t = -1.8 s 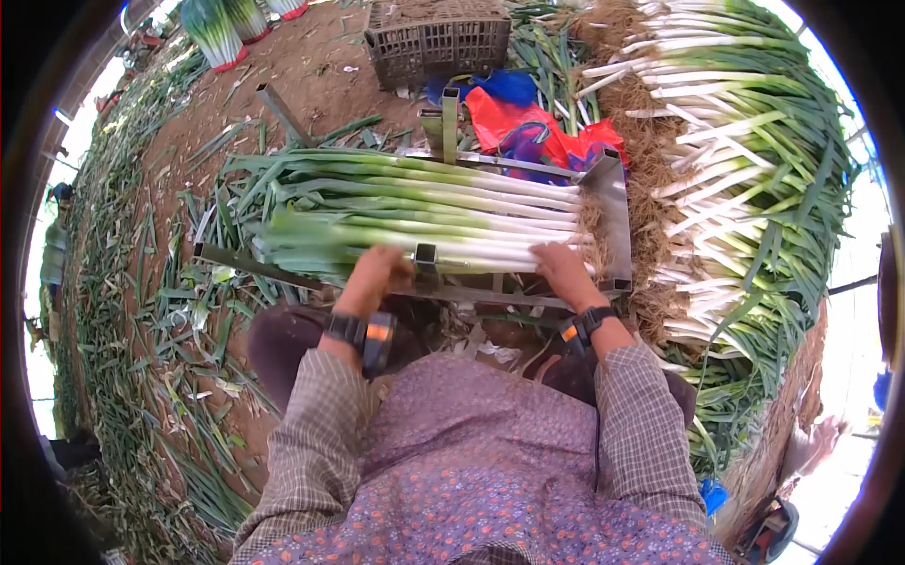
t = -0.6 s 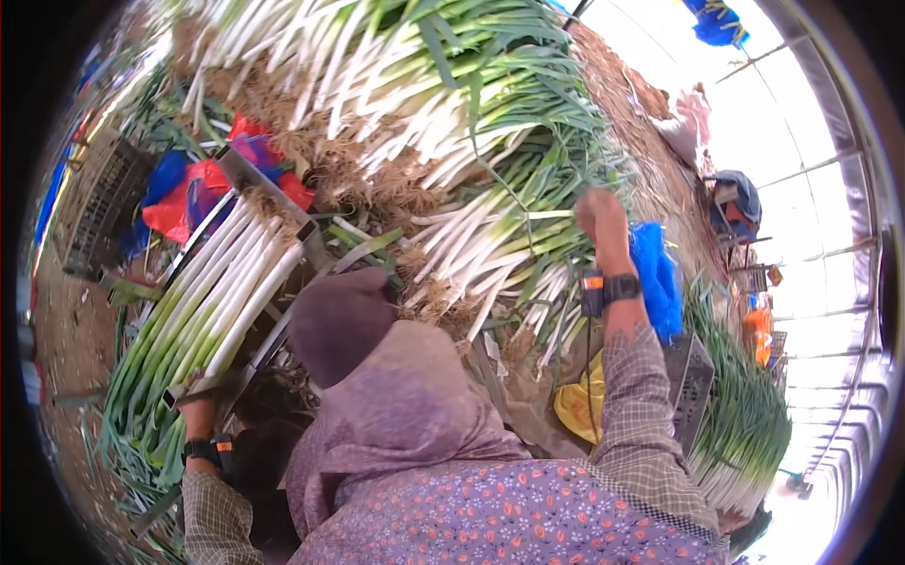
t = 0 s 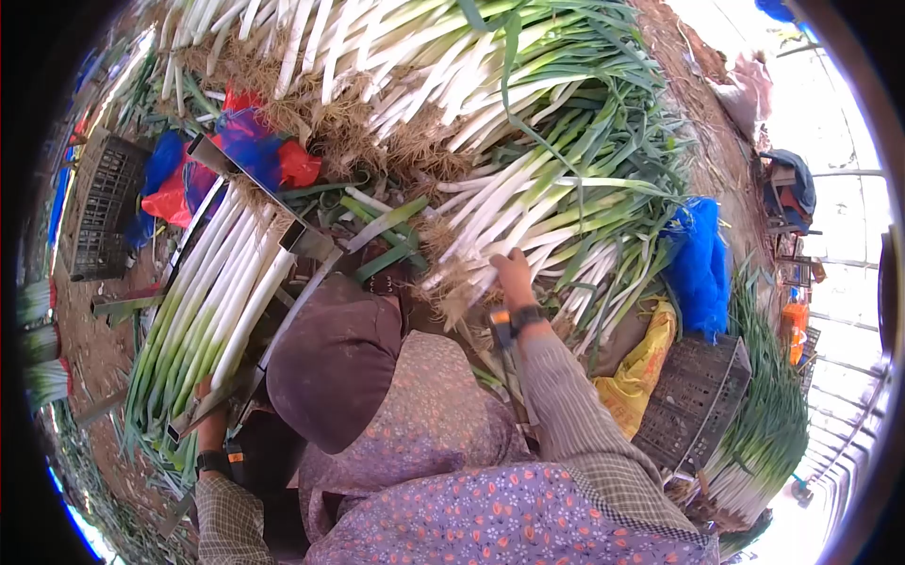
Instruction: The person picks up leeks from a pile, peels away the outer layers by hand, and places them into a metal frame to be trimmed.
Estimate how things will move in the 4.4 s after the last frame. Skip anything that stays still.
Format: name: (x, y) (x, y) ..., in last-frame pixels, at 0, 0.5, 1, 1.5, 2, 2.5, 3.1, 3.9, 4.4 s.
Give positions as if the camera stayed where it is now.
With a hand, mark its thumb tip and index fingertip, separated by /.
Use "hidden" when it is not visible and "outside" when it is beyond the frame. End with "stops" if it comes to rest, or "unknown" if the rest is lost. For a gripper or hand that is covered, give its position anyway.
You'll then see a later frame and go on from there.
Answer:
pair of leeks: (544, 237) (542, 234) (579, 239) outside hidden hidden hidden hidden hidden
left hand: (219, 394)/(212, 378) (223, 393)/(214, 377) (208, 400)/(204, 385) (222, 536)/(161, 465) unknown
right hand: (494, 261)/(500, 258) (459, 233)/(458, 241) (556, 258)/(540, 256) unknown

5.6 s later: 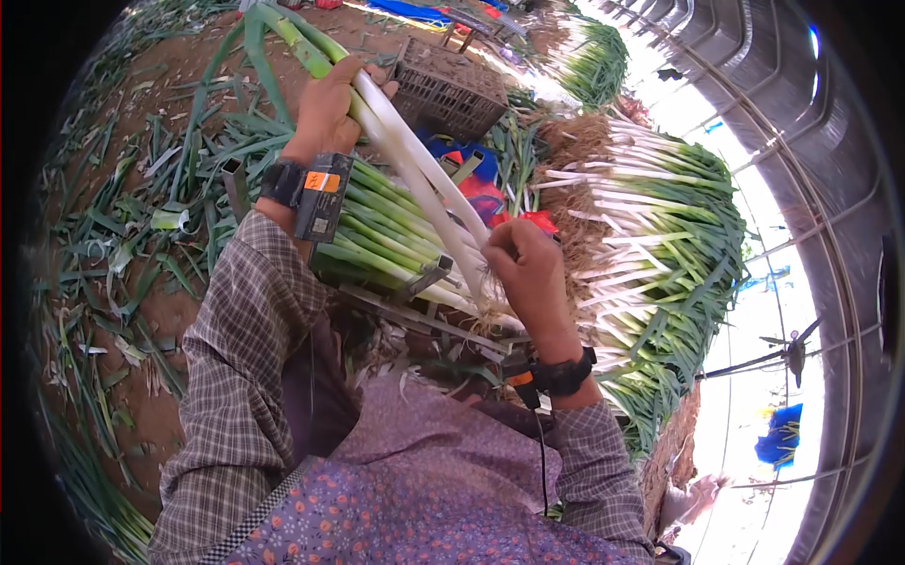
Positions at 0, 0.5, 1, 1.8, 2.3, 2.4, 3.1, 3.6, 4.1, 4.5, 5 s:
pair of leeks: (385, 127) (386, 136) (424, 136) (450, 147) (471, 217) (455, 173) (421, 261) (440, 264) (440, 264) hidden hidden
left hand: (360, 62)/(361, 65) (364, 65)/(363, 70) (427, 97)/(432, 98) (429, 101)/(462, 116) (378, 119)/(387, 125) (340, 70)/(353, 74) (398, 238)/(410, 220) (383, 260)/(389, 248) (348, 243)/(358, 234) (349, 240)/(357, 233) (360, 246)/(366, 238)
right hand: (491, 252)/(502, 243) (496, 263)/(503, 258) (481, 251)/(484, 231) (506, 319)/(517, 270) (588, 320)/(599, 285) (569, 282)/(577, 253) (483, 309)/(479, 286) (600, 303)/(598, 286) (544, 464)/(542, 461) (531, 442)/(527, 447) (547, 436)/(539, 442)

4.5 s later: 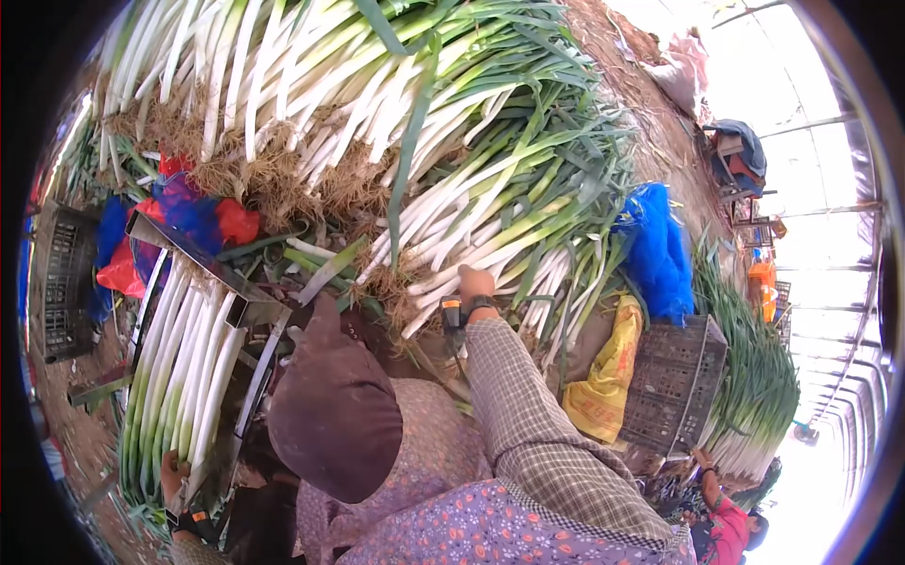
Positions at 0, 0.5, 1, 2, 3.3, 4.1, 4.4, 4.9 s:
bunch of leeks: (516, 247) (505, 244) (526, 226) (166, 433) (189, 389) hidden hidden hidden
left hand: (183, 466)/(175, 450) (184, 469)/(176, 452) (189, 461)/(176, 446) (185, 471)/(173, 455) (171, 442)/(157, 432) (166, 448)/(154, 437) stops
right hand: (461, 267)/(466, 271) (463, 245)/(467, 254) (500, 228)/(495, 218) (184, 405)/(170, 390) (484, 173)/(473, 158) (456, 296)/(462, 291) (453, 304)/(461, 298) (444, 277)/(447, 273)

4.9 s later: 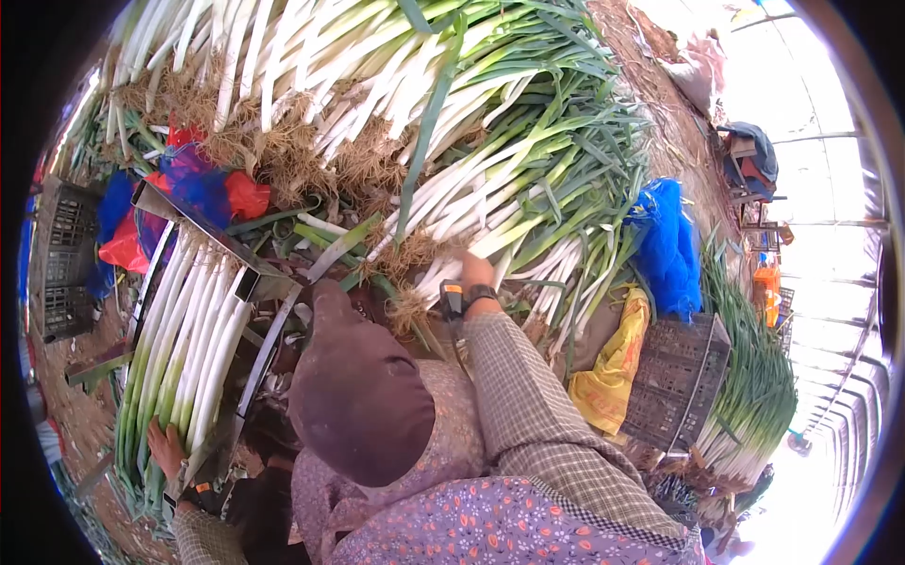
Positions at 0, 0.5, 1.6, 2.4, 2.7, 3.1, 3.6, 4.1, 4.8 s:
bunch of leeks: (509, 236) (586, 309) (154, 384) (170, 365) hidden hidden hidden hidden hidden
thick leek: hidden hidden hidden hidden (513, 251) (513, 245) (515, 242) (579, 318) (139, 441)
thin leek: hidden hidden hidden hidden hidden (516, 276) (526, 249) (586, 320) (89, 439)
left hand: (166, 430)/(153, 417) (168, 416)/(153, 403) (171, 434)/(153, 420) (155, 417)/(148, 405) (153, 413)/(142, 396) (149, 415)/(141, 398) (149, 415)/(141, 397) (158, 411)/(148, 397) (160, 426)/(152, 412)
right hand: (457, 259)/(460, 255) (555, 353)/(548, 349) (161, 377)/(148, 364) (144, 285)/(132, 268) (534, 232)/(529, 235) (474, 285)/(478, 291) (478, 269)/(474, 271) (610, 256)/(583, 234) (147, 409)/(124, 409)

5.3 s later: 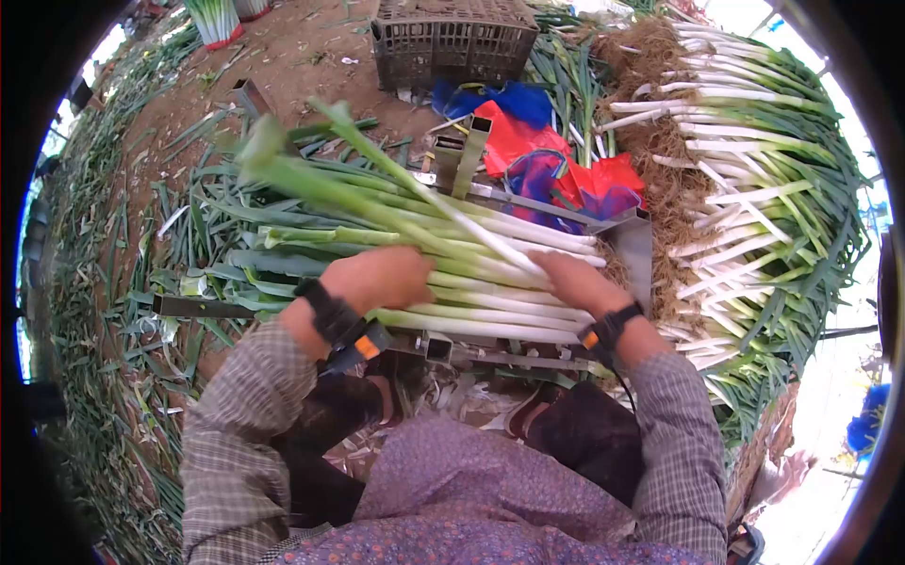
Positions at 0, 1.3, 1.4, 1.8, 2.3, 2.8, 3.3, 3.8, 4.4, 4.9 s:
thick leek: (403, 226) (438, 153) (412, 207) (420, 272) (420, 269) (420, 269) (420, 269) (420, 269) hidden hidden
thin leek: (431, 198) (477, 225) (477, 225) (477, 225) (469, 219) (454, 219) (461, 246) hidden hidden hidden
left hand: (420, 296)/(431, 264) (256, 149)/(278, 114) (267, 196)/(282, 172) (376, 278)/(383, 259) (433, 195)/(449, 179) (404, 199)/(426, 183) (410, 267)/(422, 258) (406, 258)/(414, 247) (391, 255)/(402, 242) (387, 250)/(396, 237)
right hand: (551, 275)/(531, 255) (729, 337)/(727, 300) (617, 297)/(608, 273) (575, 306)/(567, 301) (558, 287)/(552, 278) (567, 276)/(563, 258) (602, 296)/(592, 282) (669, 488)/(664, 490) (617, 434)/(621, 434) (630, 432)/(633, 430)

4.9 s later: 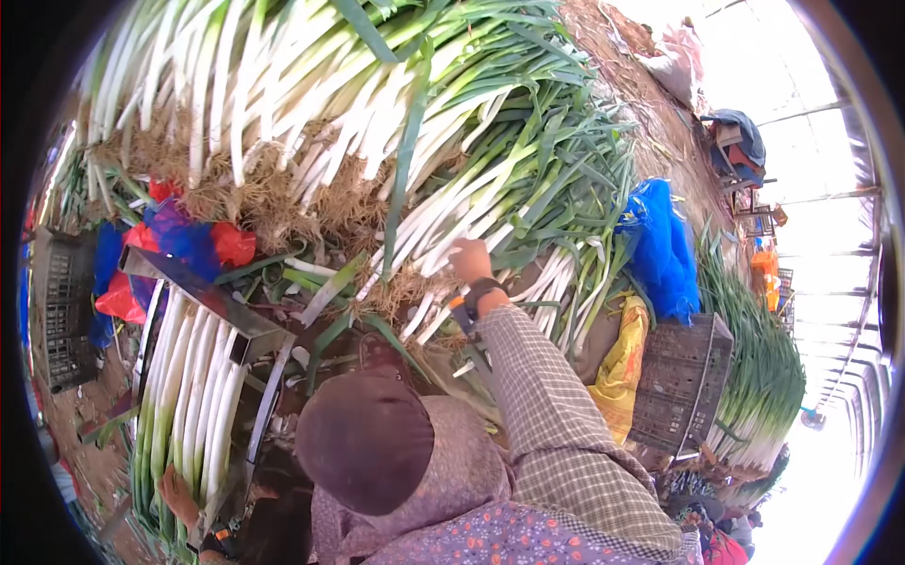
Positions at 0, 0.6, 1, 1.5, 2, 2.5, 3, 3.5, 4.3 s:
leek: (498, 233) (512, 210) (512, 210) hidden hidden hidden hidden hidden hidden
loose green leek leaves: hidden hidden (513, 250) (525, 231) (529, 231) (497, 277) (502, 386) hidden hidden
thin leek with loose leaves: hidden hidden hidden hidden hidden hidden (502, 315) (494, 311) (537, 309)
right hand: (452, 254)/(453, 246) (492, 359)/(489, 352) (525, 269)/(527, 275) (537, 215)/(543, 221) (540, 234)/(543, 223) (506, 307)/(509, 295) (529, 409)/(520, 396) (526, 297)/(525, 290) (600, 308)/(597, 296)

